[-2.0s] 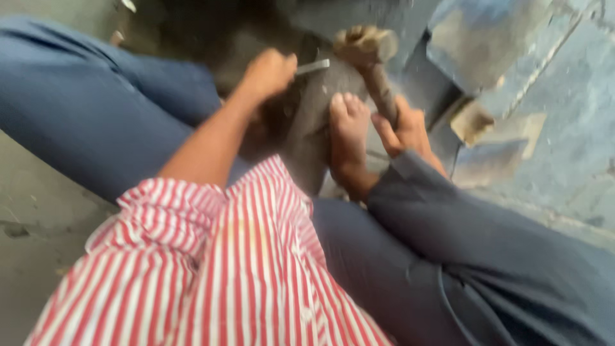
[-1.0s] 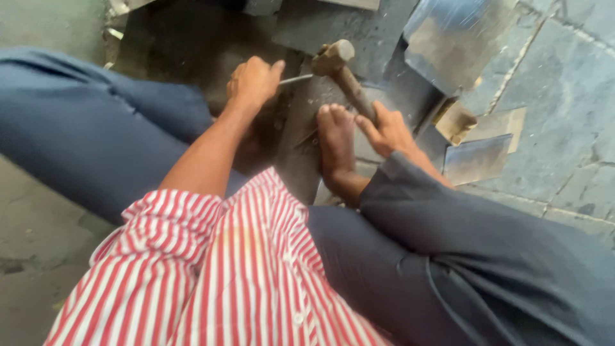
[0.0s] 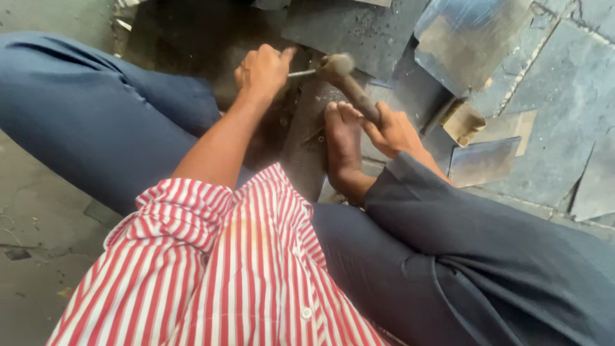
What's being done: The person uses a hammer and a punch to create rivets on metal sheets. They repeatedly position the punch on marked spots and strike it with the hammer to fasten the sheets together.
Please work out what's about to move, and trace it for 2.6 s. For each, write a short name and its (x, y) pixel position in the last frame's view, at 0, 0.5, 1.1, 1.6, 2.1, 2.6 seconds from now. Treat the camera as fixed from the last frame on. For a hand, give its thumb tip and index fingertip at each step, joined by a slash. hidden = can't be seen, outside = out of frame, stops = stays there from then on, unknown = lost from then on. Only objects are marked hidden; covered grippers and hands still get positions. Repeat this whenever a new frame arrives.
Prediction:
wooden-handled hammer: (353, 89) (375, 90) (397, 64) (450, 41) (416, 51) (423, 54)
thin steel punch: (297, 74) (298, 78) outside outside outside outside
left hand: (292, 45)/(276, 58) (289, 47)/(271, 59) outside outside outside outside
right hand: (362, 121)/(374, 116) (374, 124)/(382, 121) (379, 108)/(389, 111) (411, 78)/(418, 78) (396, 98)/(399, 102) (398, 104)/(400, 109)

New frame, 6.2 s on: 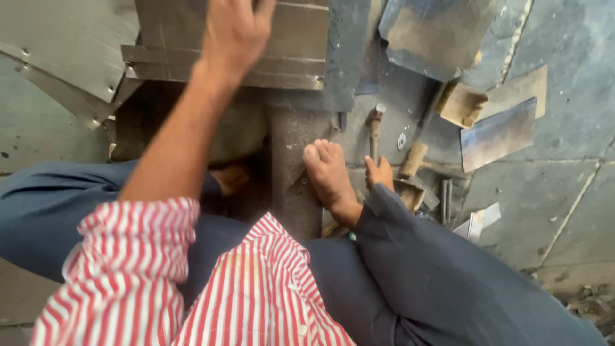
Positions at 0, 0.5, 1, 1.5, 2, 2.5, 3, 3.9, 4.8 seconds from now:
wooden-handled hammer: (375, 136) (359, 147) (355, 147) (377, 141) (387, 120) (424, 81) (381, 76) (403, 115) (384, 105)
thin steel punch: hidden hidden hidden (336, 136) (261, 35) (302, 19) (322, 29) (286, 23) (283, 33)
left hand: outside (300, 152)/(298, 147) (300, 166)/(305, 149) (323, 137)/(318, 132) (297, 66)/(295, 53) (306, 14)/(303, 10) (320, 35)/(320, 26) (301, 42)/(298, 41) (299, 42)/(287, 35)
right hand: (314, 159)/(313, 159) (308, 165)/(304, 154) (313, 159)/(317, 141) (324, 168)/(338, 157) (373, 147)/(379, 154) (397, 130)/(404, 127) (401, 147)/(408, 142) (392, 168)/(392, 173) (375, 160)/(381, 163)

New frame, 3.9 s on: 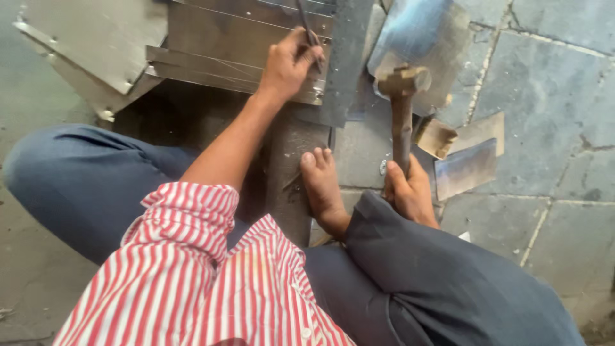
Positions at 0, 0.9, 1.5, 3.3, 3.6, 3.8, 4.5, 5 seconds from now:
wooden-handled hammer: (402, 117) (387, 105) (486, 87) (375, 133) (369, 129) (369, 129) (522, 165) (403, 103)
thin steel punch: (308, 31) (306, 37) (327, 54) hidden hidden (313, 18) (320, 12) (293, 19)
left hand: (319, 48)/(316, 47) (319, 46)/(308, 40) (328, 67)/(323, 56) outside/(257, 2) outside/(281, 1) (307, 2)/(308, 6) (319, 22)/(316, 10) (308, 27)/(303, 22)
right hand: (390, 163)/(390, 169) (377, 153)/(381, 157) (367, 151)/(367, 149) (366, 168)/(368, 171) (363, 164)/(365, 167) (362, 162)/(364, 164) (321, 151)/(333, 143) (394, 155)/(398, 157)

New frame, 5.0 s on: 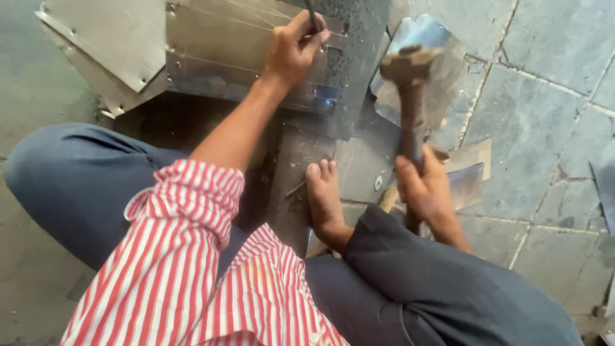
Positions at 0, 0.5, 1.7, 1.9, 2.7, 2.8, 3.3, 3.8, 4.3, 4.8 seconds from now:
wooden-handled hammer: (412, 111) (385, 120) (383, 139) (388, 129) (365, 109) (363, 108) (401, 91) (497, 57) (403, 100) (362, 132)
thin steel punch: (313, 17) (322, 26) hidden hidden (342, 7) (340, 10) (338, 10) (346, 25) (342, 9) outside
scribed metal sheet with blue edge: (252, 50) (252, 50) (269, 38) (327, 47) (342, 48) stops
left hand: (327, 27)/(323, 22) (330, 50)/(325, 42) outside outside (341, 0)/(336, 2) (346, 1)/(342, 6) (343, 3)/(340, 6) (341, 27)/(343, 18) (338, 20)/(334, 12) (310, 5)/outside
right hand: (400, 161)/(403, 164) (381, 166)/(383, 170) (372, 177)/(374, 179) (373, 166)/(376, 170) (357, 147)/(364, 152) (356, 151)/(363, 154) (388, 151)/(390, 152) (439, 129)/(437, 138) (398, 165)/(402, 165) (359, 174)/(364, 177)

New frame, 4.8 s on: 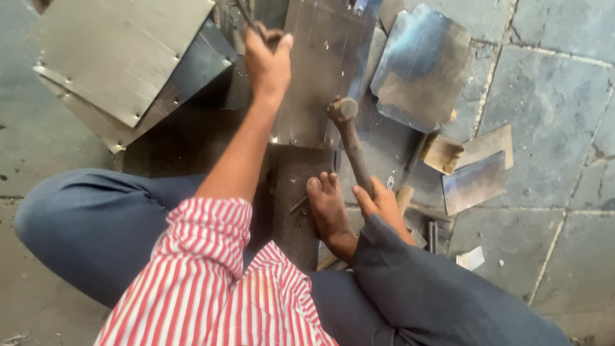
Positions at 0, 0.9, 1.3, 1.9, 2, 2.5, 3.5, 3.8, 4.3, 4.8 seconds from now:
wooden-handled hammer: (353, 144) (351, 128) (369, 121) (524, 222) (568, 222) (397, 142) (365, 163) (358, 168) stops
thin steel punch: (250, 19) (305, 59) (307, 61) (322, 84) (323, 89) (297, 39) hidden hidden hidden (375, 141)
scribed metal sheet with blue edge: (320, 65) (320, 65) (320, 65) (320, 65) (320, 65) (320, 65) (277, 68) (266, 69) (275, 72) (264, 71)
left hand: (287, 31)/(268, 24) (313, 66)/(309, 64) (320, 74)/(312, 70) (321, 87)/(314, 83) (322, 90)/(316, 86) (307, 60)/(301, 51) unknown
right hand: (356, 186)/(362, 187) (353, 173)/(358, 175) (378, 173)/(378, 174) (494, 196)/(483, 185) (511, 223)/(478, 193) (393, 186)/(399, 188) (311, 110)/(318, 108) (360, 114)/(357, 116) (339, 127)/(342, 121) (371, 127)/(365, 128)

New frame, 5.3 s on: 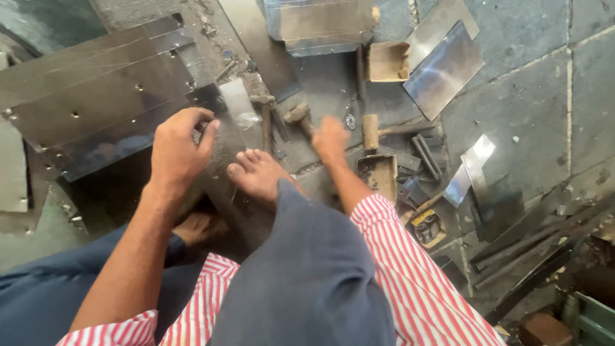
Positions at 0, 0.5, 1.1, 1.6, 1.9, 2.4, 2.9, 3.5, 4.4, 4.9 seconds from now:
wooden-handled hammer: (307, 130) (307, 130) (328, 143) (331, 135) (332, 100) (281, 50) (222, 50) (232, 55) (289, 95) (307, 94)
thin steel punch: (336, 117) (358, 124) (358, 124) (358, 124) (358, 124) (358, 124) (358, 124) (358, 124) hidden hidden
thick steel chisel: (200, 128) (217, 114) (229, 98) (153, 37) (173, 36) (166, 33) (161, 35) (177, 36) (172, 45) (183, 77)
left hand: (219, 122)/(213, 114) (232, 113)/(227, 109) (231, 92)/(221, 80) (161, 36)/(149, 28) (175, 27)/(169, 25) (172, 27)/(167, 26) (176, 38)/(147, 16) (186, 38)/(161, 19) (172, 40)/(167, 37) (198, 82)/(181, 71)
right hand: (316, 133)/(322, 125) (285, 132)/(293, 134) (327, 130)/(331, 130) (332, 148)/(344, 144) (331, 140)/(336, 128) (310, 122)/(308, 112) (291, 101)/(301, 98) (297, 111)/(305, 100) (318, 154)/(328, 150) (320, 152)/(323, 146)

